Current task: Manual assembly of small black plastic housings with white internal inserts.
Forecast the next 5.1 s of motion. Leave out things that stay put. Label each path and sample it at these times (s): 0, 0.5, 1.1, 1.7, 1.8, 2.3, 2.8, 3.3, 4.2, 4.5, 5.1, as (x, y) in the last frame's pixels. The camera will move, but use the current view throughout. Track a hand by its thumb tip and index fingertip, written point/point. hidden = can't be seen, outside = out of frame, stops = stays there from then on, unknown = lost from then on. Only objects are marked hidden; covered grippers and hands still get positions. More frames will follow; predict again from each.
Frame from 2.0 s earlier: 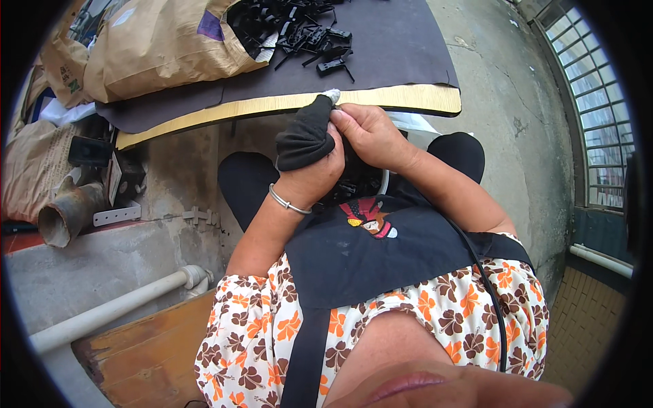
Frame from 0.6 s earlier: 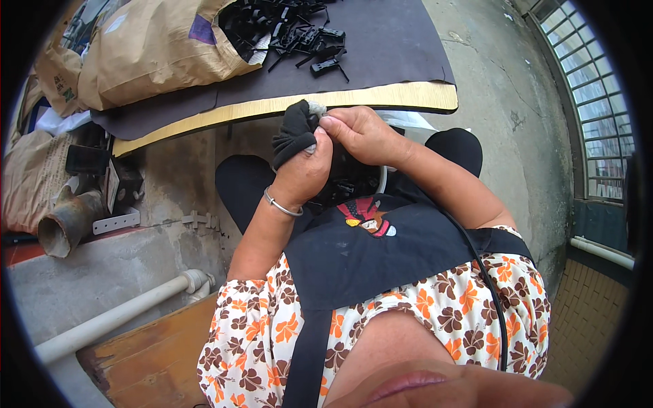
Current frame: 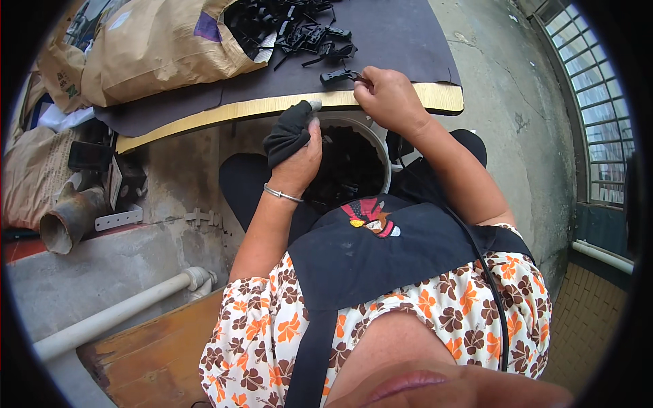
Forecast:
small metal trimming blade: (361, 80) (344, 108) (349, 114) (354, 120) (348, 117) (357, 90) (365, 68) (383, 85) (350, 109) (351, 110) (354, 113)
black plastic housing: (337, 78) hidden hidden (308, 106) (313, 109) hidden hidden hidden hidden hidden hidden
black plastic housing: (343, 53) (343, 53) (343, 53) (343, 53) (343, 53) (343, 53) (343, 53) (365, 102) hidden hidden hidden
left hand: (319, 122)/(312, 105) (339, 129)/(341, 104) (335, 126)/(336, 93) (314, 114)/(311, 87) (318, 118)/(315, 92) (330, 128)/(335, 114) (327, 128)/(320, 111) (343, 121)/(351, 92) (335, 126)/(337, 102) (343, 133)/(340, 102) (341, 126)/(338, 97)
right hand: (360, 82)/(367, 84) (335, 116)/(352, 111) (334, 121)/(340, 126) (352, 125)/(352, 122) (348, 121)/(347, 117) (336, 123)/(343, 128) (354, 74)/(374, 72) (383, 91)/(392, 91) (332, 126)/(352, 125) (339, 113)/(354, 122) (336, 117)/(338, 130)

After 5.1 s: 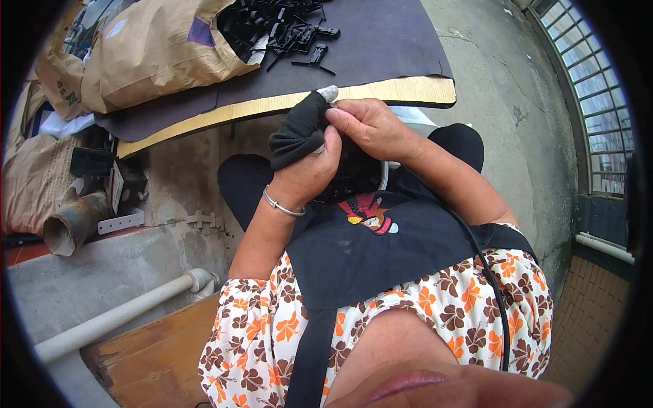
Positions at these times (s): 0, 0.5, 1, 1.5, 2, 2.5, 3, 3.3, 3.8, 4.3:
small metal trimming blade: (346, 111) (349, 112) (342, 112) (345, 111) (336, 86) (329, 68) (337, 111) (338, 98) (339, 112) (340, 125)
black plastic housing: hidden (308, 111) (324, 118) hidden hidden hidden hidden hidden hidden hidden
black plastic housing: (318, 54) (318, 54) (318, 54) (318, 54) (318, 54) (318, 54) (303, 98) (302, 100) (302, 104) (301, 108)
left hand: (334, 124)/(329, 96) (320, 118)/(317, 92) (325, 121)/(332, 108) (329, 132)/(337, 115) (328, 122)/(331, 115) (313, 123)/(307, 106) (301, 98)/(305, 81) (330, 125)/(330, 99) (325, 125)/(322, 100) (314, 116)/(314, 94)
right hand: (328, 116)/(331, 128) (344, 114)/(342, 112) (335, 125)/(340, 124) (328, 121)/(343, 124) (325, 121)/(332, 128) (328, 75)/(340, 68) (331, 121)/(340, 114) (326, 108)/(339, 105) (321, 118)/(328, 121) (339, 129)/(337, 123)

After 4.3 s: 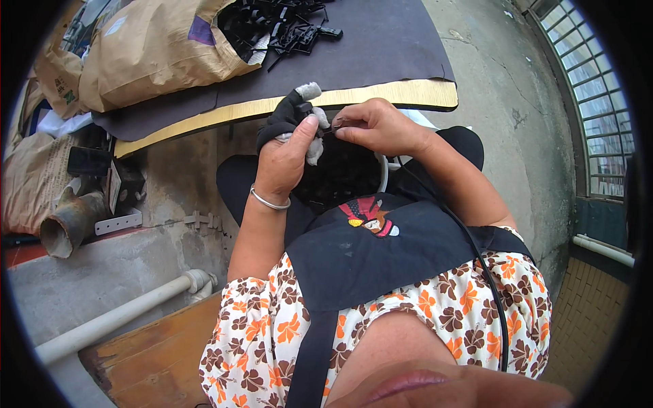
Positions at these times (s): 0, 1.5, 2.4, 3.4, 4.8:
black plastic housing: hidden (331, 45) (328, 129) hidden hidden
left hand: (316, 116)/(316, 94) (319, 134)/(316, 122) (316, 114)/(341, 110) (327, 123)/(325, 99) (325, 121)/(329, 110)
right hand: (340, 130)/(338, 123) (333, 48)/(339, 37) (356, 122)/(340, 105) (327, 115)/(337, 120) (326, 120)/(339, 131)

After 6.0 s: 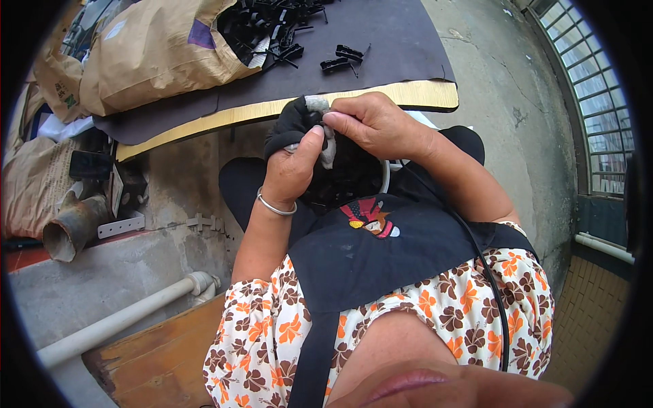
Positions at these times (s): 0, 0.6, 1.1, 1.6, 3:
small metal trimming blade: hidden (372, 52) (395, 57) (409, 58) hidden
left hand: (320, 129)/(326, 112) (329, 133)/(320, 116) (140, 162)/(133, 162) (101, 169)/(106, 177) (98, 174)/(108, 182)
right hand: (327, 120)/(337, 126) (371, 54)/(363, 42) (393, 59)/(388, 47) (411, 60)/(403, 50) (422, 61)/(418, 52)

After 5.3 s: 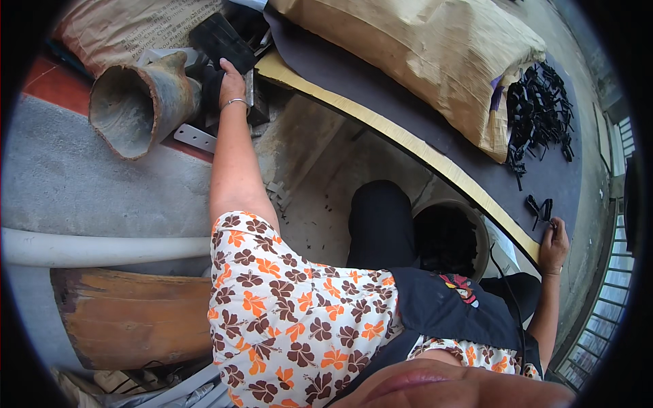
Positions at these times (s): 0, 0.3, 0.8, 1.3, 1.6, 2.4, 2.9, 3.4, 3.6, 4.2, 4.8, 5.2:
small metal trimming blade: hidden hidden hidden (549, 219) (547, 223) hidden hidden (504, 233) (501, 240) (503, 239) (513, 212) (518, 198)
black plastic housing: (547, 209) (547, 209) (547, 209) (547, 209) (547, 209) hidden hidden hidden (490, 211) (483, 223) hidden hidden
black plastic housing: (533, 206) (533, 206) (533, 206) (533, 206) (533, 206) (533, 206) (533, 206) (533, 206) (533, 206) (533, 206) (533, 206) (521, 193)
left hand: (222, 56)/(214, 68) (221, 57)/(218, 72) (222, 56)/(215, 68) (252, 80)/(232, 70) (425, 190)/(427, 169) (503, 252)/(512, 225) (502, 244)/(512, 218) (505, 237)/(510, 215) (505, 235)/(509, 210) (489, 240)/(498, 227) (487, 241)/(490, 229) (496, 229)/(504, 208)

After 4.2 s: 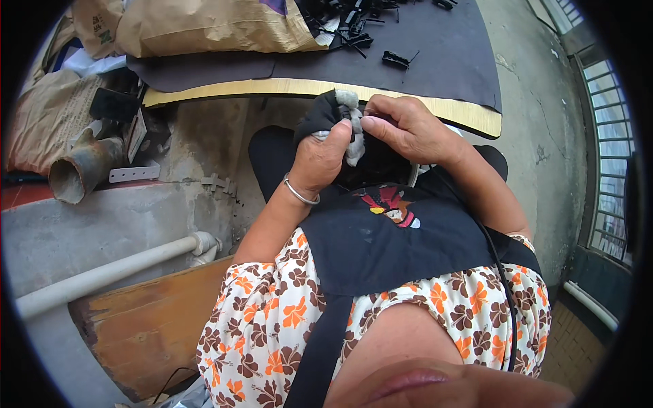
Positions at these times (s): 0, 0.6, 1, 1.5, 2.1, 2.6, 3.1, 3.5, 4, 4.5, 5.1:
small metal trimming blade: (368, 114) (393, 86) (405, 73) (398, 80) (386, 92) (387, 108) (398, 109) (393, 87) (388, 64) (384, 78) (377, 102)
black plastic housing: (396, 61) (396, 61) (393, 64) (385, 99) (382, 90) (365, 89) hidden hidden hidden hidden hidden
black plastic housing: hidden hidden (365, 42) (365, 42) (365, 42) (365, 42) (365, 42) (365, 42) (365, 42) (350, 78) hidden
left hand: (349, 123)/(356, 106) (365, 127)/(366, 113) (365, 110)/(361, 86) (383, 111)/(384, 89) (378, 105)/(381, 84) (367, 97)/(366, 78) (378, 115)/(386, 106) (375, 114)/(378, 107) (361, 118)/(359, 107) (352, 84)/(345, 58) (367, 117)/(371, 94)
right hand: (366, 119)/(373, 120) (376, 107)/(382, 112) (410, 77)/(413, 75) (383, 119)/(395, 111) (382, 100)/(388, 107) (384, 109)/(379, 103) (381, 117)/(392, 121) (379, 113)/(387, 123) (375, 72)/(386, 75) (383, 105)/(386, 102) (365, 105)/(378, 96)

